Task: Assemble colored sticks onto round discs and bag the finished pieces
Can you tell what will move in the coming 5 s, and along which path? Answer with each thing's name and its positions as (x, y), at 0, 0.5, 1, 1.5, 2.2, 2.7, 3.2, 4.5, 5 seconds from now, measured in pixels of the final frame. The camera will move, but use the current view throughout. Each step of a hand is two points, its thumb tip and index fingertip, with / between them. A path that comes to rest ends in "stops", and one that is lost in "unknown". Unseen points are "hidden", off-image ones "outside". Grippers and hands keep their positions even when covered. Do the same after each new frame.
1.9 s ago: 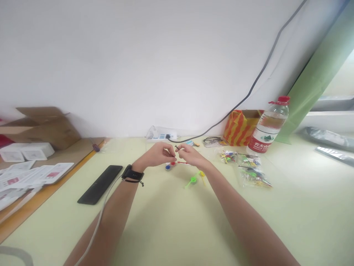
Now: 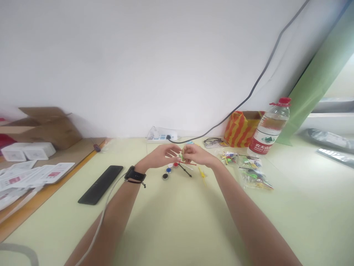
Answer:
green disc: (180, 156) (180, 167) (178, 174) (178, 174) (177, 169) stops
green stick: (181, 154) (185, 164) (190, 169) stops
yellow disc: (202, 174) (202, 174) (202, 174) (206, 173) (193, 157) (191, 147) (186, 146) (175, 179) (175, 176)
yellow stick: (200, 170) (202, 170) (203, 170) (205, 171) (194, 160) (191, 148) (188, 147) (195, 157) (189, 163)
left hand: (181, 160)/(182, 154) (181, 172)/(178, 169) (167, 179)/(173, 165) (176, 177)/(180, 162) (179, 173)/(178, 162) (173, 179)/(178, 164) (181, 158)/(180, 151) (176, 183)/(175, 178) (178, 176)/(179, 169)
right hand: (184, 158)/(185, 157) (187, 164)/(185, 164) (199, 176)/(201, 168) (209, 172)/(202, 170) (197, 157)/(189, 159) (190, 149)/(188, 147) (182, 146)/(187, 148) (197, 159)/(193, 157) (196, 163)/(193, 163)

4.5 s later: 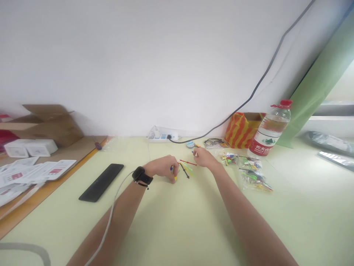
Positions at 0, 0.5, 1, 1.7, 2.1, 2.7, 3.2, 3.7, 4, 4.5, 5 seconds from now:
black stick: (185, 171) (185, 171) (179, 173) (176, 176) stops
green stick: (188, 168) (188, 168) (184, 174) (179, 176) stops
yellow stick: (195, 157) (189, 163) (183, 170) (180, 171) (180, 171) (180, 171) hidden hidden hidden hidden hidden
red stick: (188, 163) (187, 162) (180, 166) (180, 170) stops
blue stick: hidden (190, 156) (186, 174) (182, 173) stops
empty clear plastic bag: hidden hidden hidden (202, 156) (199, 142) hidden hidden hidden hidden hidden hidden
clear plastic parts bag: (230, 159) (230, 159) (230, 159) (230, 159) (229, 160) (227, 161) (211, 179) (215, 175) (219, 169) (220, 138) (207, 145)
black disc: hidden hidden hidden hidden hidden hidden hidden hidden (219, 167) (224, 196) (224, 196)
left hand: (176, 183)/(175, 178) (177, 176)/(179, 168) (177, 177)/(179, 171) (177, 153)/(176, 152) (118, 124)/(126, 127) (209, 197)/(208, 200) (205, 204)/(213, 192) (204, 205)/(210, 188) (206, 206)/(206, 178) (206, 205)/(211, 186) (205, 206)/(211, 190)
right hand: (196, 159)/(193, 157) (196, 163)/(193, 163) (186, 172)/(184, 173) (213, 153)/(210, 148) (206, 137)/(204, 137) (216, 172)/(215, 165) (219, 173)/(220, 179) (222, 164)/(225, 164) (226, 160)/(225, 161) (235, 125)/(231, 124) (207, 139)/(207, 138)

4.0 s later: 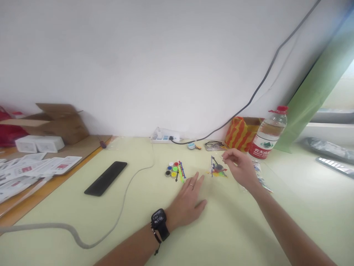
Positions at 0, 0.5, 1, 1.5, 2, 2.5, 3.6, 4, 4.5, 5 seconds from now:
clear plastic parts bag: (218, 166) (220, 139) (209, 144) hidden hidden hidden hidden hidden hidden hidden
white disc: hidden (205, 175) (205, 175) (209, 180) (207, 153) (198, 153) (198, 167) stops
white stick: hidden (207, 171) (207, 171) (210, 178) (207, 149) (199, 151) (210, 172) stops
blue disc: hidden (208, 182) (208, 182) (208, 182) (208, 182) (208, 182) (208, 160) (202, 152) (198, 157) (191, 165)
blue stick: hidden (209, 177) (209, 177) (209, 177) (209, 177) (209, 177) (208, 161) (202, 151) (208, 151) (219, 176)
black disc: (219, 168) (224, 196) stops
left hand: (205, 204)/(206, 178) (205, 203)/(210, 186) (204, 204)/(211, 189) (204, 206)/(213, 193) (203, 160)/(202, 151) (199, 160)/(200, 154) (201, 157)/(203, 156) (201, 152)/(200, 150) (201, 161)/(199, 160) (192, 170)/(192, 166)
right hand: (225, 160)/(224, 162) (234, 128)/(231, 127) (208, 141)/(207, 140) (215, 179)/(213, 180) (206, 153)/(209, 155) (200, 157)/(201, 157) (207, 159)/(205, 157) (200, 152)/(201, 153) (202, 158)/(202, 159) (223, 181)/(224, 177)

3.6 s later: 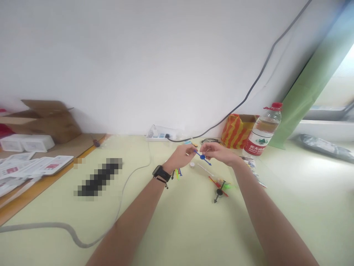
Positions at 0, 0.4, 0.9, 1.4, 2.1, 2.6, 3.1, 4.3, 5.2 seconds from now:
blue disc: (202, 157) (197, 149) (193, 153) (187, 162) stops
blue stick: (204, 158) (197, 148) (203, 148) (214, 172) (214, 172) (214, 172) (214, 172) (214, 172) (211, 170)
yellow disc: (218, 182) (218, 182) (218, 182) (218, 182) (208, 157) (199, 152) (197, 152) hidden (189, 168)
yellow stick: hidden hidden hidden hidden (211, 156) (200, 151) (198, 149) (203, 164) (205, 163)
left hand: (197, 154)/(199, 153) (197, 149)/(196, 147) (197, 158)/(195, 157) (188, 168)/(188, 164) (194, 165)/(195, 158) (201, 161)/(201, 150) (199, 158)/(198, 155) (198, 175)/(197, 168) (194, 164)/(194, 159)
right hand: (203, 156)/(201, 154) (196, 149)/(197, 150) (198, 155)/(198, 156) (218, 177)/(219, 173) (207, 160)/(211, 158) (194, 155)/(201, 152) (199, 156)/(198, 154) (207, 170)/(207, 166) (214, 177)/(215, 176)

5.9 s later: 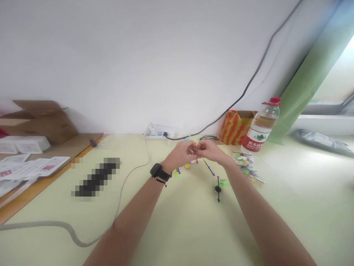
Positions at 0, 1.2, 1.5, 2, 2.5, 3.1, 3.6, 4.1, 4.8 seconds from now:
blue stick: (210, 168) (210, 168) (210, 168) (213, 165) (203, 165) stops
red disc: (196, 152) (193, 167) (193, 165) hidden hidden (193, 165) stops
red stick: (197, 157) (201, 166) stops
black disc: (218, 189) (218, 189) (218, 189) (218, 189) (218, 189) (218, 189) (217, 187) (203, 174) (189, 152)
black stick: (218, 189) (218, 189) (218, 189) (218, 189) (218, 189) (218, 189) (217, 189) (204, 175) (190, 154)
green disc: (223, 183) (223, 183) (223, 183) (223, 183) (223, 183) (223, 183) (223, 183) (209, 171) (206, 171)
green stick: (224, 181) (224, 181) (224, 181) (224, 181) (224, 181) (224, 181) (224, 181) (210, 169) (207, 172)
left hand: (200, 156)/(199, 152) (196, 170)/(197, 165) (196, 168)/(196, 162) (196, 167)/(197, 162) (195, 167)/(197, 161) (194, 168)/(194, 158) (221, 193)/(220, 187) (204, 180)/(206, 176) (198, 154)/(193, 157)
right hand: (196, 154)/(200, 153) (211, 167)/(210, 165) (213, 168)/(210, 167) (214, 165)/(212, 164) (199, 165)/(200, 161) (203, 152)/(207, 153) (222, 142)/(217, 139) (221, 144)/(218, 143) (212, 140)/(210, 146)

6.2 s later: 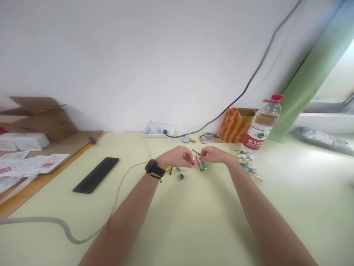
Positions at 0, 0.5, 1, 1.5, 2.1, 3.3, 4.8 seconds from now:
black disc: (181, 177) (184, 175) (187, 174) (186, 169) (186, 168) (186, 168) hidden
black stick: (197, 153) (197, 152) (197, 152) (197, 152) (197, 152) (200, 162) (200, 162)
green disc: (205, 168) (208, 169) (214, 166) (215, 167) (215, 167) (215, 167) (195, 172)
green stick: (206, 170) (206, 172) (211, 162) (210, 167) (210, 167) (210, 167) (199, 156)
left hand: (193, 168)/(193, 165) (185, 189)/(186, 183) (186, 181)/(190, 176) (188, 172)/(190, 165) (188, 172)/(189, 163) (190, 165)/(189, 160) (194, 176)/(195, 174)
right hand: (202, 160)/(203, 160) (209, 173)/(208, 169) (215, 162)/(214, 162) (205, 157)/(205, 157) (201, 152)/(201, 152) (216, 165)/(212, 162) (197, 159)/(199, 155)

